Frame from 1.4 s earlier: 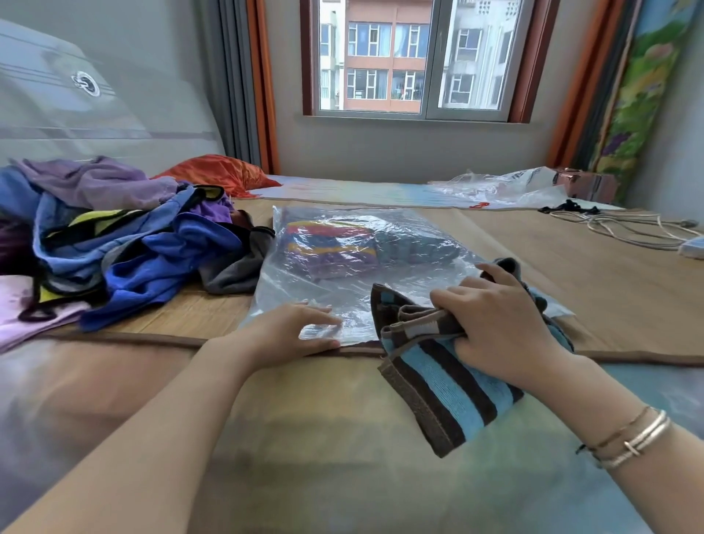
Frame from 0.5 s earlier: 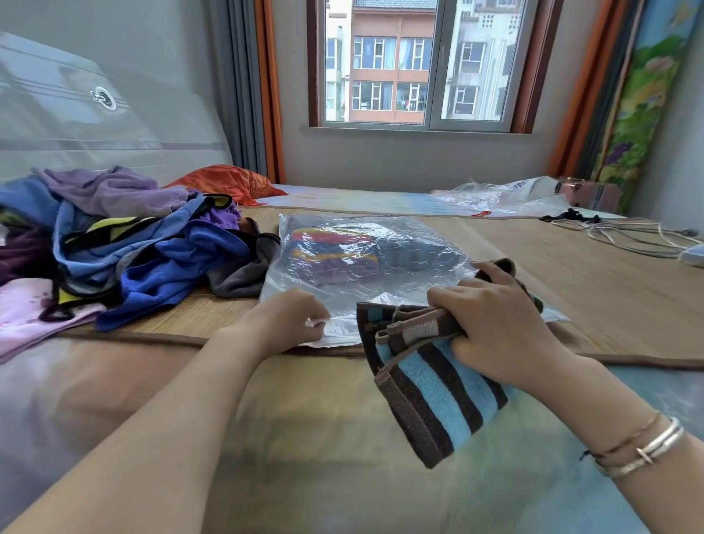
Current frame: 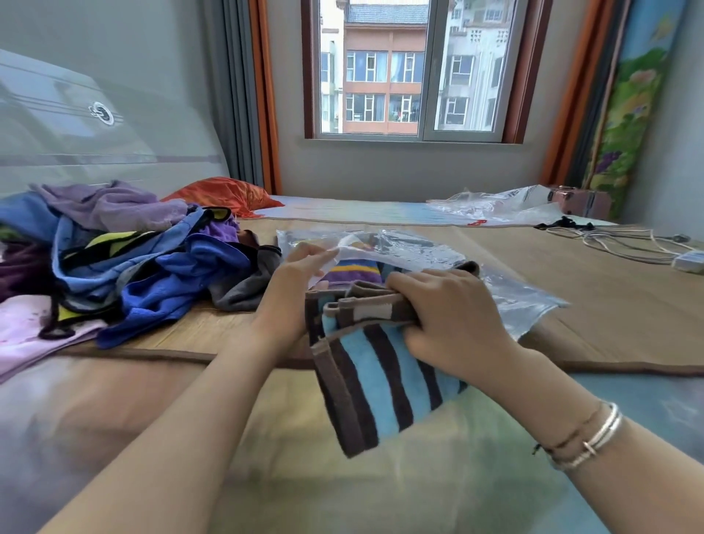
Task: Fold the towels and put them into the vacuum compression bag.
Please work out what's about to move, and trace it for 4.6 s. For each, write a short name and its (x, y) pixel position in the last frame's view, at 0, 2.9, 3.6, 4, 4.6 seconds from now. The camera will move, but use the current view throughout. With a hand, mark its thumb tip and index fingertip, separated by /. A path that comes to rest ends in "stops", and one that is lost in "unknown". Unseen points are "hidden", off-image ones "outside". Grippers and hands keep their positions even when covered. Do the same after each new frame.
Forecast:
blue and brown striped towel: (380, 358) (345, 258) stops
clear vacuum compression bag: (424, 259) (409, 288) (400, 285) stops
royal blue towel: (171, 286) (171, 286) (171, 286) (162, 280) (201, 286)
left hand: (333, 285)/(341, 245) (260, 321)/(293, 259) (126, 337)/(139, 311) (129, 336)/(134, 312) (201, 300)/(164, 281)
right hand: (415, 329)/(393, 301) (315, 309)/(314, 298) (200, 290)/(198, 288) (185, 289)/(189, 294) (258, 233)/(254, 222)

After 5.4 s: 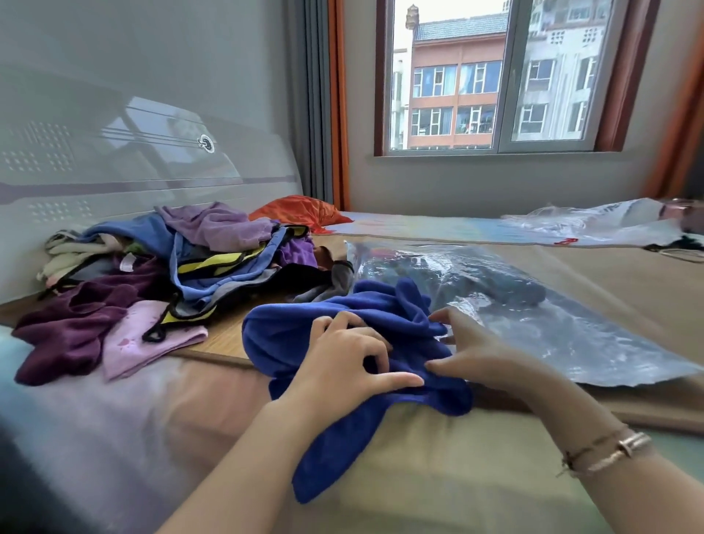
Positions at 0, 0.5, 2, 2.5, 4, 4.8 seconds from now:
royal blue towel: (357, 352) (352, 366) (326, 299) (318, 287) (318, 291) (310, 317)
left hand: (422, 377)/(382, 375) (388, 358)/(364, 295) (326, 207)/(325, 202) (310, 156)/(319, 164) (317, 153)/(331, 163) (266, 200)/(268, 222)
right hand: (425, 365)/(425, 324) (419, 363)/(422, 352) (370, 266)/(366, 271) (338, 243)/(317, 295) (360, 253)/(345, 294) (369, 226)/(381, 222)

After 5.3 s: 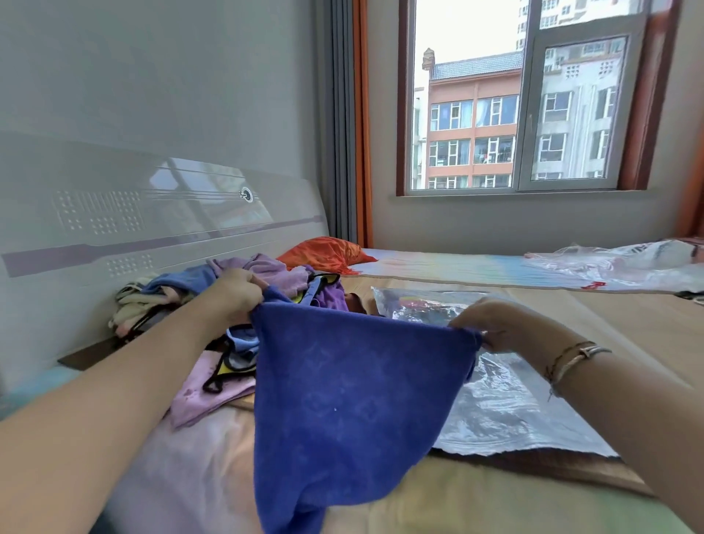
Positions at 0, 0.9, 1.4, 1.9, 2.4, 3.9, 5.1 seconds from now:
royal blue towel: (352, 396) (321, 419) (304, 381) (339, 349) (350, 361) (382, 390) (388, 359)
left hand: (248, 302)/(269, 297) (263, 329)/(272, 290) (225, 303)/(226, 264) (185, 221)/(196, 191) (222, 256)/(223, 265) (280, 389)/(277, 394) (409, 372)/(402, 352)
right hand: (451, 336)/(462, 329) (407, 426)/(420, 416) (442, 292)/(442, 272) (437, 211)/(463, 244) (439, 270)/(456, 271) (463, 361)/(458, 367) (452, 318)/(450, 321)

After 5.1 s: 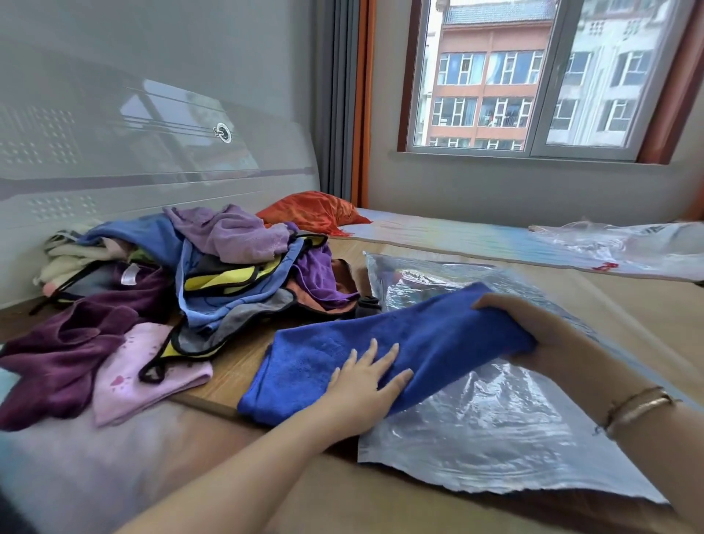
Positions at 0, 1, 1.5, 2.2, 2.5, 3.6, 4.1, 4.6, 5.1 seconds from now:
clear vacuum compression bag: (495, 369) (495, 369) (495, 369) (501, 369) (601, 367) (568, 384) (572, 395) (531, 374) (545, 389)
royal blue towel: (380, 352) (311, 382) (377, 357) outside (540, 503) (455, 356) (475, 364) (458, 320) (456, 346)
left hand: (406, 371)/(398, 342) (268, 395)/(252, 395) (295, 319)/(314, 338) (447, 418)/(445, 418) (484, 353)/(473, 374) (423, 300)/(422, 327) (433, 320)/(430, 342) (417, 310)/(418, 335) (402, 377)/(405, 383)
right hand: (469, 308)/(467, 313) (287, 381)/(246, 361) (407, 319)/(385, 296) outside (579, 496)/(567, 458) (448, 303)/(446, 289) (417, 414)/(413, 354) (395, 338)/(407, 311) (464, 470)/(453, 447)

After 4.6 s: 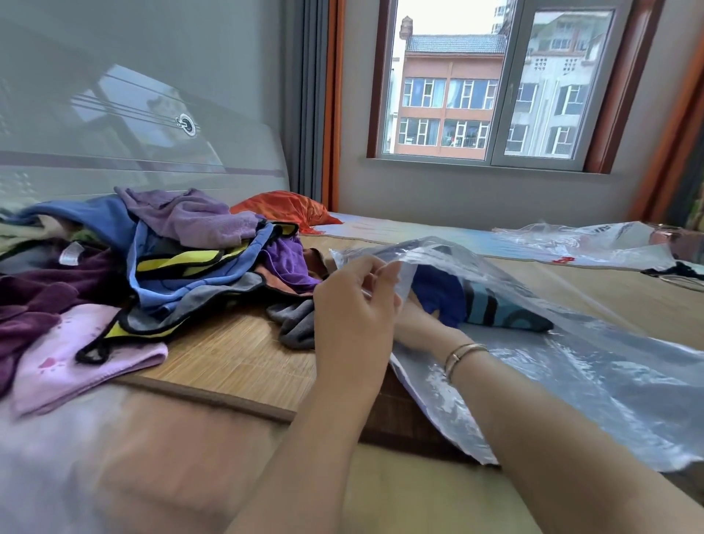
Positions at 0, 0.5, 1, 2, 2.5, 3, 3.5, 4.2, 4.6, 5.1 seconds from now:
clear vacuum compression bag: (512, 330) (525, 343) (486, 327) (486, 327) (486, 327) (486, 327) (486, 327) (486, 327) (578, 332) (536, 359)
royal blue towel: (435, 295) (434, 316) stops
gray towel with blue backing: (294, 323) (294, 323) (294, 323) (244, 360) (203, 379) (225, 387) (464, 533) (466, 424) (486, 348) (524, 319)
left hand: (398, 255)/(399, 283) (383, 328)/(387, 337) (253, 352)/(278, 324) (211, 334)/(212, 372) (171, 352)/(142, 317) (178, 231)/(135, 119) (423, 483)/(393, 376) (423, 349)/(418, 296) (421, 323)/(428, 258) (493, 278)/(551, 226)
right hand: (372, 315)/(383, 289) (453, 419)/(439, 403) (295, 359)/(305, 371) (236, 390)/(214, 398) (230, 396)/(208, 390) (256, 408)/(274, 317) (492, 471)/(469, 428) (514, 377)/(493, 367) (495, 301)/(506, 314) (526, 317)/(542, 280)

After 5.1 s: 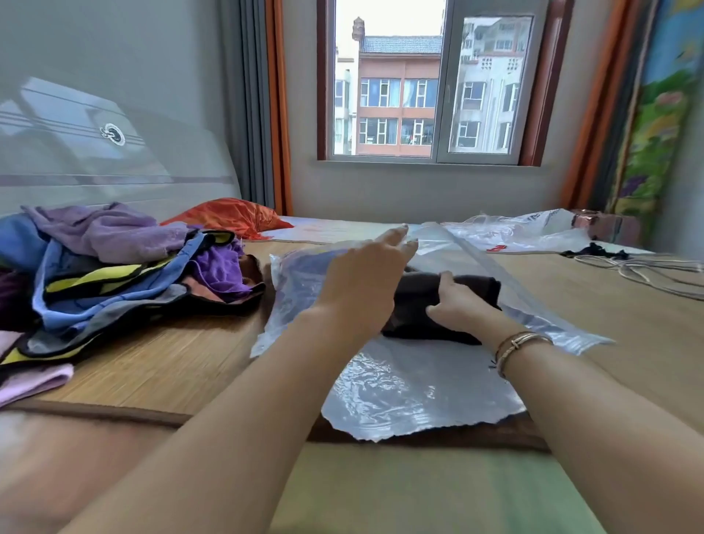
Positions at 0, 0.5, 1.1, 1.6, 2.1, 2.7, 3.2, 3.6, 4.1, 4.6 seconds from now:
clear vacuum compression bag: (429, 341) (435, 323) (425, 314) (406, 316) (421, 310) stops
gray towel with blue backing: (435, 306) (436, 296) (428, 290) (433, 294) stops
gray towel with yellow backing: (93, 328) (93, 328) (93, 328) (93, 328) (93, 328) (86, 328) (84, 337) (189, 420) (304, 416) (320, 415)
left hand: (372, 271)/(418, 222) (376, 267)/(433, 208) (348, 276)/(401, 237) (356, 311)/(401, 275) (105, 366)/(145, 350) outside (43, 372)/outside (93, 323)/(151, 333) (225, 347)/(245, 362) (242, 319)/(235, 321)
right hand: (430, 304)/(446, 270) (394, 312)/(406, 282) (395, 308)/(403, 292) (402, 326)/(403, 312) (208, 342)/(223, 361) (95, 361)/(99, 366) (89, 311)/(71, 313) (125, 302)/(146, 276) (303, 348)/(273, 311) (345, 356)/(337, 342)

